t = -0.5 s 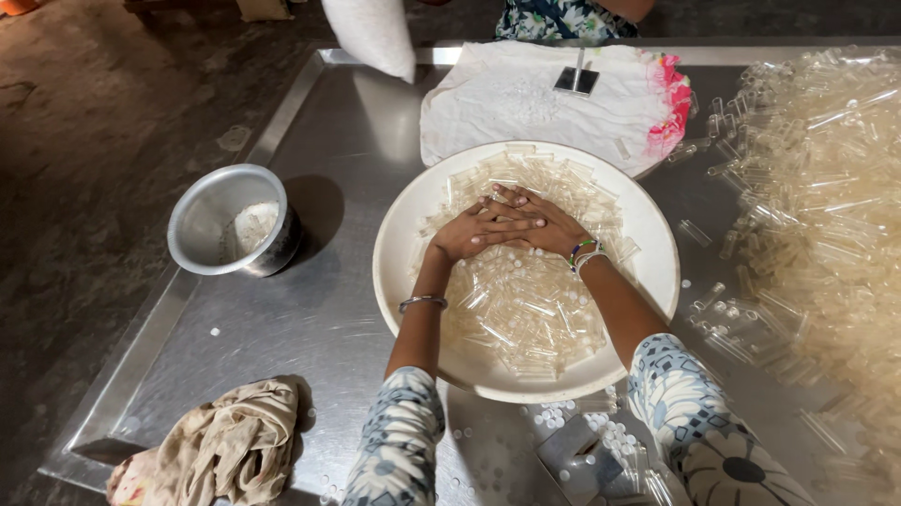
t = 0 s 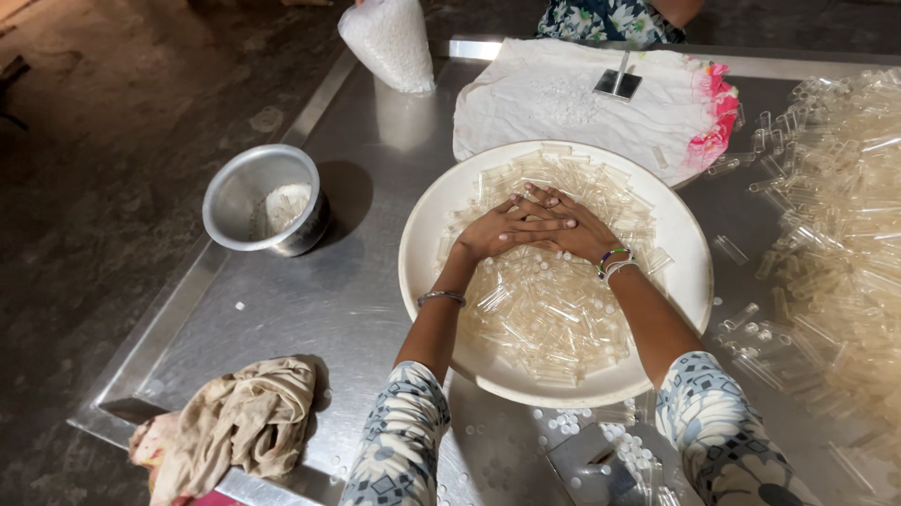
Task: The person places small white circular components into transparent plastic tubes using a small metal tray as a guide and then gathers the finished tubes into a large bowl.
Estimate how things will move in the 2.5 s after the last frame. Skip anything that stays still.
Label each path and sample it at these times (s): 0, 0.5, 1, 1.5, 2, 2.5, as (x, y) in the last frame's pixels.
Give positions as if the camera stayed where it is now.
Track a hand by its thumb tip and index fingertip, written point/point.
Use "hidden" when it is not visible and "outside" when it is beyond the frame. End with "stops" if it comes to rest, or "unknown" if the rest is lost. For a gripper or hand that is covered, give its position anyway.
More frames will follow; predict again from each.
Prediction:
right hand: (524, 236)/(507, 198) (521, 240)/(502, 204) (526, 239)/(500, 219) (520, 245)/(500, 204) (524, 239)/(496, 217) (520, 240)/(509, 192)

